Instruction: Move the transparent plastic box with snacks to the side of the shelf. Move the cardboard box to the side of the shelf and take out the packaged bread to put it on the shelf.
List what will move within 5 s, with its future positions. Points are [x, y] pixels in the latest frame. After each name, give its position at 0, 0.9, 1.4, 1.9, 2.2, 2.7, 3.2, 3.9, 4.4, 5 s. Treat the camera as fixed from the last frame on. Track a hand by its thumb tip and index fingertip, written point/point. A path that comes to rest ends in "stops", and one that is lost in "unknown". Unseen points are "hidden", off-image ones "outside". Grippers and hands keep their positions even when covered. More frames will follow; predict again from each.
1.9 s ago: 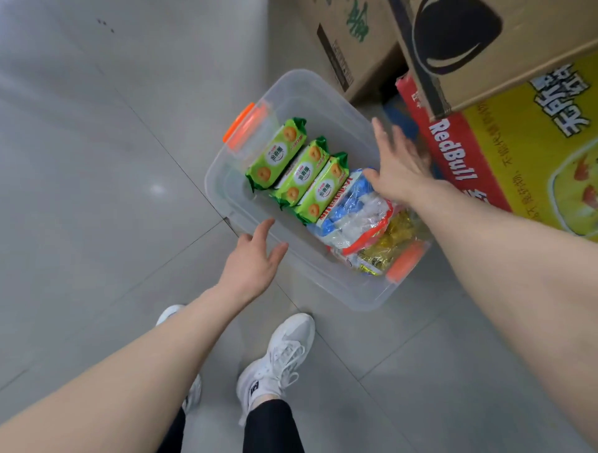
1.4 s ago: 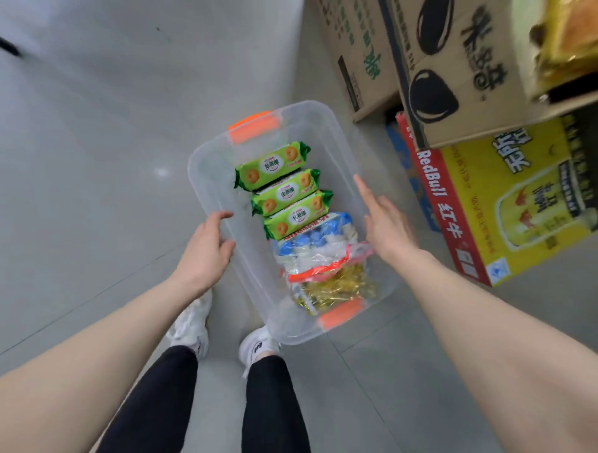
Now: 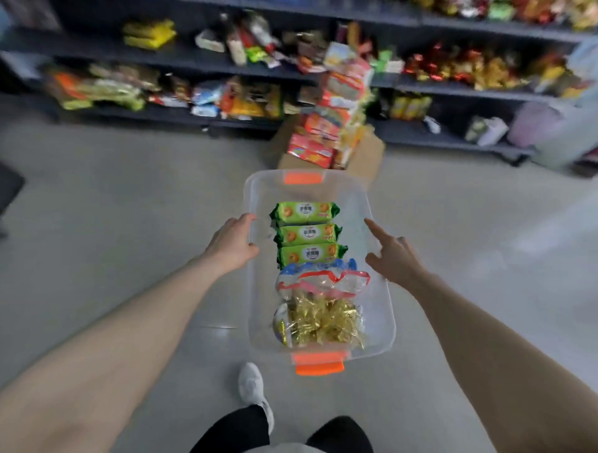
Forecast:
transparent plastic snack box with orange latches: [316, 264] [80, 110] [21, 62] [37, 33] [66, 29] [140, 50] [208, 109] [223, 139] [219, 132] [219, 132]
left hand: [253, 246]/[252, 215] [20, 120]/[8, 106] outside [4, 26]/[12, 19] [52, 19]/[65, 13] [145, 39]/[161, 39] [212, 100]/[225, 100] [227, 129]/[238, 130] [218, 92]/[224, 98] [203, 6]/[210, 8]
right hand: [370, 255]/[366, 218] [109, 86]/[96, 67] [56, 48]/[51, 30] [71, 31]/[74, 16] [93, 35]/[105, 22] [150, 65]/[168, 61] [207, 125]/[222, 125] [215, 154]/[228, 157] [208, 109]/[220, 109] [175, 23]/[188, 18]

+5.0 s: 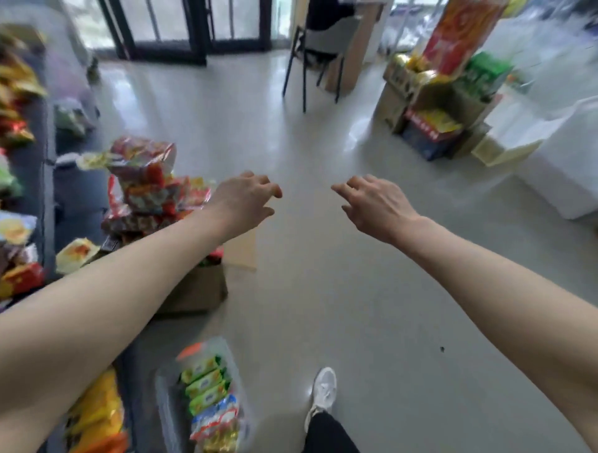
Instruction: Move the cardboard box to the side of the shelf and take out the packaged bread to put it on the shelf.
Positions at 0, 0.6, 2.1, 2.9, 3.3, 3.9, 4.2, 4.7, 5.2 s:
open cardboard box of bread and biscuits: [416, 82] [416, 82] [416, 82] [416, 82] [413, 81] [414, 69] [423, 59] [440, 78] [460, 121]
yellow pack of bread: hidden [428, 79] [428, 79] [428, 79] [428, 79] [416, 78] [412, 69] [414, 84] [429, 124]
yellow pack of bread: hidden hidden [416, 67] [416, 67] [416, 67] [424, 55] [439, 45] [467, 63] [500, 99]
yellow pack of bread: hidden [403, 63] [403, 63] [403, 63] [403, 63] [409, 52] [429, 39] [471, 55] [517, 95]
yellow pack of bread: hidden hidden hidden [440, 80] [440, 80] [434, 70] [430, 63] [421, 82] [421, 118]
yellow pack of bread: hidden hidden hidden [414, 57] [414, 57] [429, 45] [452, 36] [488, 54] [520, 82]
left hand: [277, 207]/[282, 190] [406, 92]/[410, 79] [418, 12]/[420, 5] [409, 56]/[407, 54] [404, 74]/[399, 74] [400, 57]/[400, 58] [411, 42]/[412, 45] [443, 55]/[446, 59] [488, 98]/[492, 105]
right hand: [347, 208]/[338, 188] [464, 101]/[460, 85] [452, 10]/[450, 6] [438, 55]/[435, 55] [430, 72]/[427, 72] [437, 64]/[435, 63] [448, 56]/[448, 56] [458, 77]/[464, 78] [469, 112]/[480, 118]

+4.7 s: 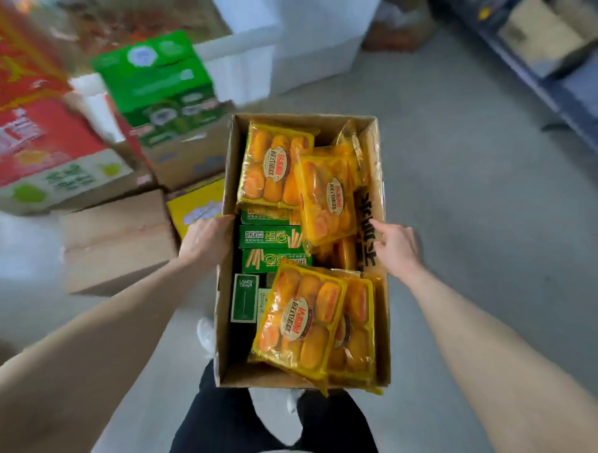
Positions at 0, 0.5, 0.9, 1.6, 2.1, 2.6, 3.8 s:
open cardboard box of bread and biscuits: [304, 252] [555, 292] outside outside outside outside outside
yellow pack of bread: [299, 318] [504, 333] outside outside outside outside outside
yellow pack of bread: [328, 197] outside outside outside outside outside outside
yellow pack of bread: [275, 165] outside outside outside outside outside outside
yellow pack of bread: [356, 327] outside outside outside outside outside outside
yellow pack of bread: [349, 148] outside outside outside outside outside outside
left hand: [227, 234]/[233, 222] [521, 221]/[528, 217] outside outside outside outside outside
right hand: [380, 240]/[373, 219] outside outside outside outside outside outside

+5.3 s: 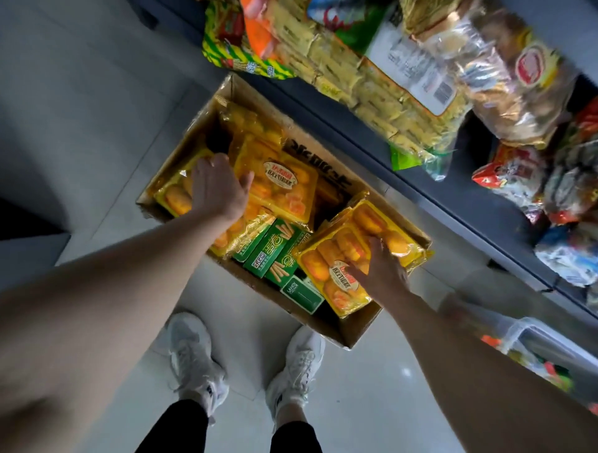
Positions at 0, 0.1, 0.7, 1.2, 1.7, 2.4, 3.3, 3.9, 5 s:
yellow pack of bread: [338, 269] [337, 270] [352, 289] [466, 306] hidden hidden hidden hidden hidden
yellow pack of bread: [277, 177] [277, 178] [264, 211] hidden hidden hidden hidden hidden hidden
left hand: [251, 170]/[224, 162] [257, 166]/[226, 163] [259, 214]/[224, 184] unknown
right hand: [343, 266]/[370, 238] [338, 270]/[369, 239] [361, 284]/[392, 259] unknown

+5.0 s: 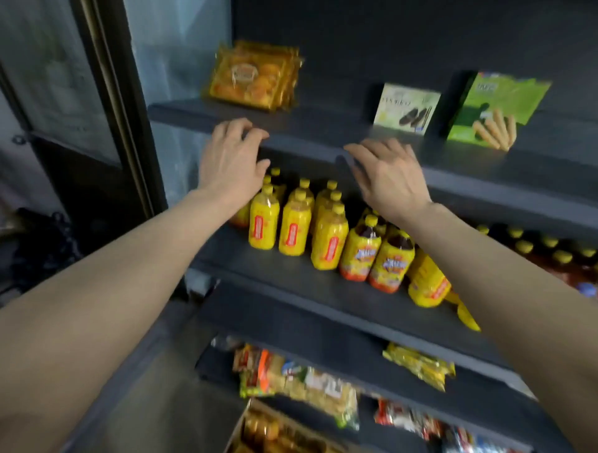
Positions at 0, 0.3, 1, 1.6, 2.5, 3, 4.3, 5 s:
yellow pack of bread: outside outside outside outside outside [252, 437] [182, 55] [221, 66]
yellow pack of bread: outside outside outside outside outside [332, 431] [316, 32] [321, 72]
left hand: [266, 160]/[262, 132] [269, 285]/[268, 263] outside outside outside [238, 423]/[265, 399] [182, 19]/[214, 7] [262, 74]/[275, 40]
right hand: [358, 165]/[353, 145] [350, 281]/[340, 264] outside outside outside [346, 438]/[333, 419] [337, 11]/outside [338, 57]/[322, 57]

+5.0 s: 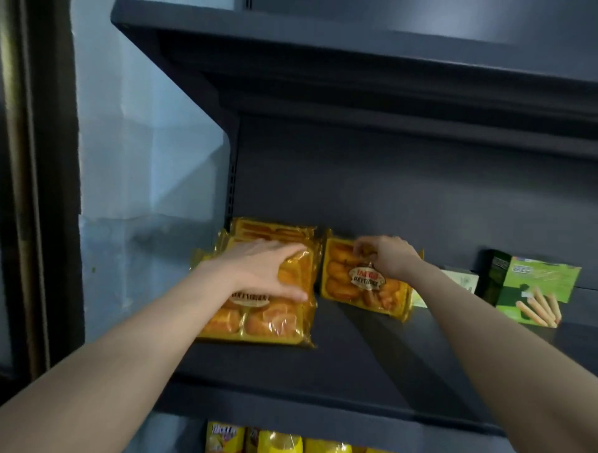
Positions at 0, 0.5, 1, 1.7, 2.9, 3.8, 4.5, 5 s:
yellow pack of bread: [254, 299] [253, 301] [260, 290] [318, 358] hidden hidden hidden hidden
yellow pack of bread: [367, 276] [354, 269] [355, 269] [456, 341] hidden hidden hidden hidden
left hand: [310, 299]/[309, 245] [306, 307]/[307, 249] [307, 311]/[308, 240] [432, 422]/[404, 352] outside outside outside outside
right hand: [375, 253]/[356, 253] [366, 265]/[354, 244] [373, 275]/[355, 242] [494, 406]/[481, 355] outside outside outside outside

